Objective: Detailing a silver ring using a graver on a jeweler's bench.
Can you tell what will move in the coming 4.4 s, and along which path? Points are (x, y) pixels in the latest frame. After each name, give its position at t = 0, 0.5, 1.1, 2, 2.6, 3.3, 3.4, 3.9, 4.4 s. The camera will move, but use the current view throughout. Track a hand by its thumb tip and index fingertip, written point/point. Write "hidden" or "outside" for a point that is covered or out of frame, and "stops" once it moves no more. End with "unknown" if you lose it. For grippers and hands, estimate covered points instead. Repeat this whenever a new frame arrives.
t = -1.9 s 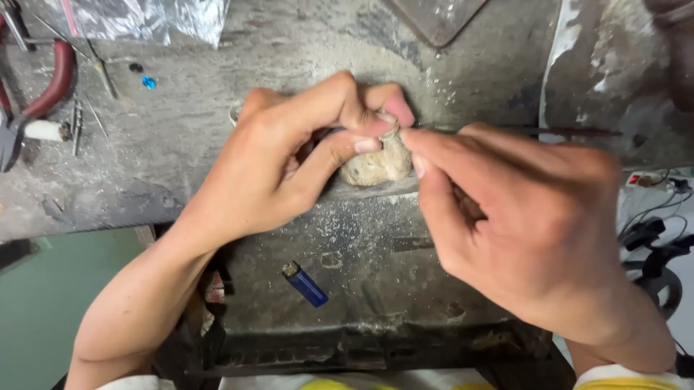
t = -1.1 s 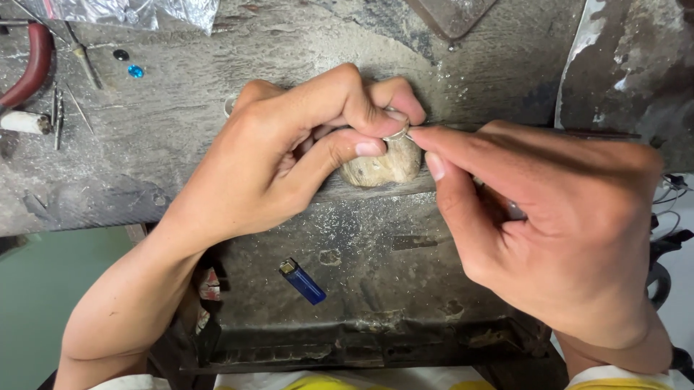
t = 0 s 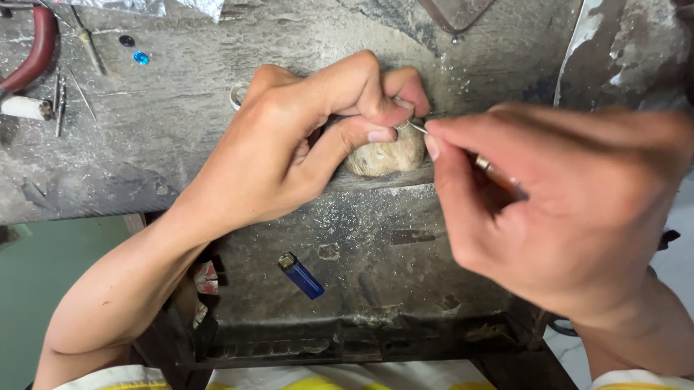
patterned silver ring: (403, 124) (404, 124) (405, 124) (404, 122) (398, 110) (394, 104) (397, 105) (403, 120) (405, 119)
wooden-handled graver: (480, 163) (419, 130) (484, 154) (416, 126) (492, 167) (486, 149) (482, 154) (466, 175) (469, 179)
left hand: (390, 119)/(373, 133) (391, 120)/(368, 136) (393, 119)/(370, 135) (393, 118)/(355, 136) (384, 107)/(396, 102) (382, 99)/(390, 99) (385, 104)/(391, 99) (395, 124)/(401, 118) (400, 121)/(385, 126)
right hand: (447, 119)/(444, 146) (454, 114)/(438, 156) (438, 112)/(444, 147) (445, 125)/(427, 144) (454, 128)/(445, 112) (464, 119)/(462, 99) (488, 111)/(445, 115) (441, 138)/(432, 128) (442, 138)/(431, 136)

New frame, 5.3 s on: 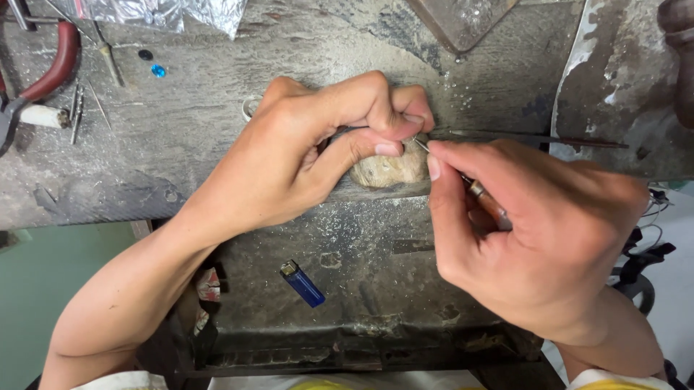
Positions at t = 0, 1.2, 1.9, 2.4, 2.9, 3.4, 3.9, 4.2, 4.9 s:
wooden-handled graver: (474, 187) (487, 179) (490, 172) (478, 213) (480, 196) (474, 196) (470, 193) stops
left hand: (401, 137)/(365, 147) (414, 149)/(371, 159) (414, 151)/(377, 159) (418, 149)/(372, 161) (402, 135)/(397, 142) (404, 138)/(391, 143) (404, 145)/(394, 145) (409, 143)/(390, 142) (404, 142)/(375, 154)
right hand: (443, 145)/(437, 162) (448, 148)/(434, 162) (448, 139)/(440, 167) (452, 147)/(442, 178) (449, 162)/(440, 146) (452, 152)/(434, 150) (445, 152)/(433, 154) (447, 147)/(432, 156) (440, 146)/(440, 177)

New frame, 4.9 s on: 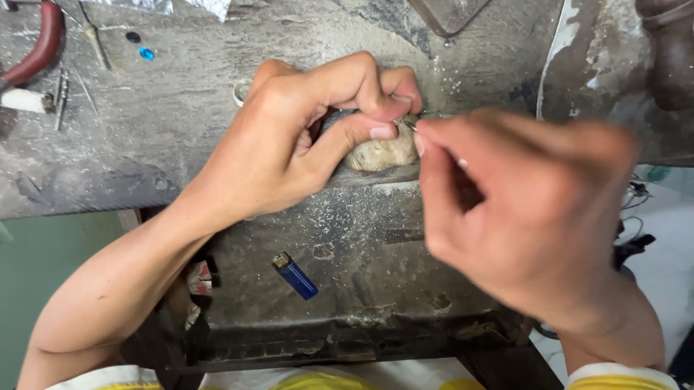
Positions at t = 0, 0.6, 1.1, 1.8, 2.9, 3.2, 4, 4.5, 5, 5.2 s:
wooden-handled graver: (462, 165) (413, 130) (412, 128) (411, 130) (486, 169) (469, 171) (462, 174) (466, 164) (414, 129) (468, 163)
left hand: (396, 117)/(368, 129) (396, 117)/(364, 129) (399, 120)/(367, 133) (397, 124)/(365, 133) (392, 114)/(385, 120) (395, 117)/(382, 119) (399, 117)/(373, 121) (398, 119)/(373, 124) (400, 119)/(376, 131) (401, 119)/(374, 131)
right hand: (431, 123)/(431, 154) (429, 128)/(421, 148) (422, 127)/(423, 144) (423, 131)/(420, 151) (457, 134)/(442, 128) (442, 134)/(425, 128) (438, 130)/(424, 132) (436, 127)/(433, 142) (425, 129)/(425, 142) (428, 125)/(429, 138)

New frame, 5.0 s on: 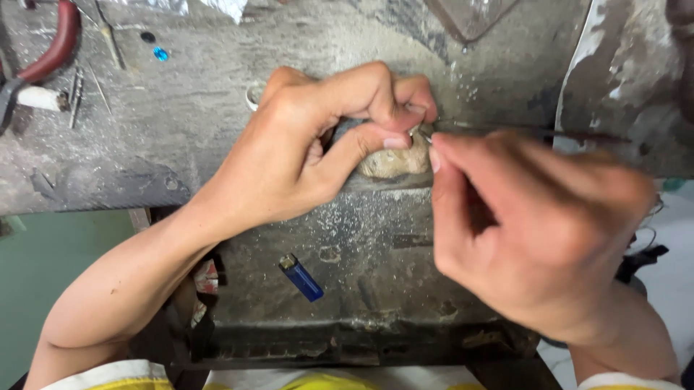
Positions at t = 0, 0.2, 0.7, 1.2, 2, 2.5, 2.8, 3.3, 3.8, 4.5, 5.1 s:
wooden-handled graver: (427, 139) (482, 176) (427, 141) (425, 141) (425, 134) (482, 178) (479, 178) (480, 184) (480, 183) (486, 170) (492, 161)
left hand: (413, 131)/(388, 141) (415, 130)/(387, 142) (410, 132)/(378, 138) (413, 134)/(383, 142) (419, 132)/(385, 140) (406, 129)/(391, 131) (409, 128)/(398, 126) (411, 130)/(389, 131) (412, 125)/(371, 138) (415, 126)/(362, 138) (419, 126)/(371, 139)
right hand: (438, 139)/(438, 152) (441, 134)/(442, 149) (447, 134)/(439, 158) (440, 133)/(437, 157) (447, 123)/(449, 165) (455, 140)/(433, 136) (452, 133)/(433, 129) (452, 133)/(434, 130) (456, 127)/(432, 130) (456, 127)/(443, 139) (449, 133)/(443, 148)

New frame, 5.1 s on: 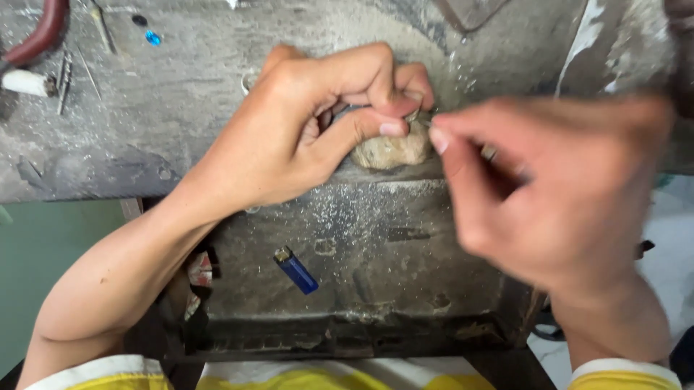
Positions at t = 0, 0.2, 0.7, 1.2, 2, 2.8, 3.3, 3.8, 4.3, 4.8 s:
patterned silver ring: (412, 115) (411, 118) (414, 115) (413, 118) (412, 118) (405, 103) (405, 102) (417, 114) (412, 111) (414, 108)
wooden-handled graver: (488, 153) (494, 142) (487, 152) (485, 154) (477, 185) (492, 147) (489, 149) (483, 171) (476, 174) (474, 175)
left hand: (418, 116)/(370, 128) (415, 114)/(357, 134) (420, 121)/(378, 137) (413, 120)/(380, 138) (415, 122)/(372, 136) (395, 104)/(396, 103) (391, 100)/(399, 92) (412, 126)/(404, 120) (398, 107)/(395, 112) (400, 105)/(397, 109)
right hand: (446, 124)/(440, 140) (440, 111)/(436, 134) (451, 120)/(439, 142) (445, 119)/(436, 145) (454, 124)/(437, 159) (442, 108)/(437, 97) (439, 106)/(435, 95) (450, 138)/(440, 123) (449, 135)/(435, 126) (449, 131)/(434, 128)

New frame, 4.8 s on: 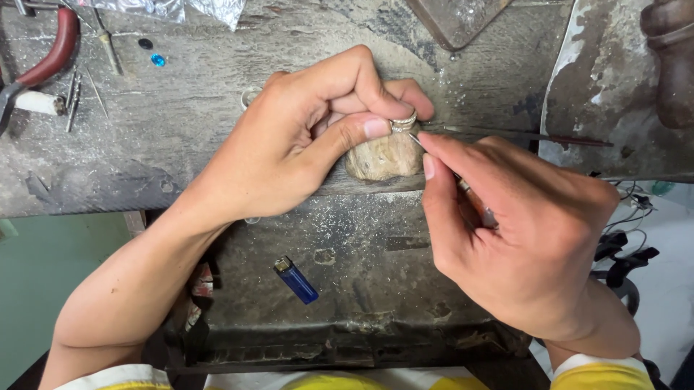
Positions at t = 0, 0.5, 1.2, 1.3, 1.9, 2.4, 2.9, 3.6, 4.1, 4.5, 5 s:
wooden-handled graver: (463, 185) (463, 184) (465, 181) (467, 180) (472, 175) (417, 141) (414, 140) (416, 140) (416, 141) (420, 142) (471, 186)
left hand: (390, 120)/(387, 125) (393, 128)/(381, 127) (389, 126)/(356, 139) (390, 129)/(355, 136) (399, 126)/(353, 140) (399, 126)/(354, 140) (397, 128)/(352, 146) (397, 127)/(353, 142) (398, 128)/(351, 144) (400, 128)/(360, 145) (399, 129)/(374, 134)
right hand: (438, 144)/(424, 142) (438, 144)/(424, 141) (441, 138)/(431, 150) (437, 137)/(434, 157) (437, 140)/(432, 154) (429, 136)/(430, 150) (434, 140)/(431, 158) (429, 138)/(431, 162) (429, 139)/(428, 158) (436, 136)/(433, 167) (439, 145)/(424, 139)

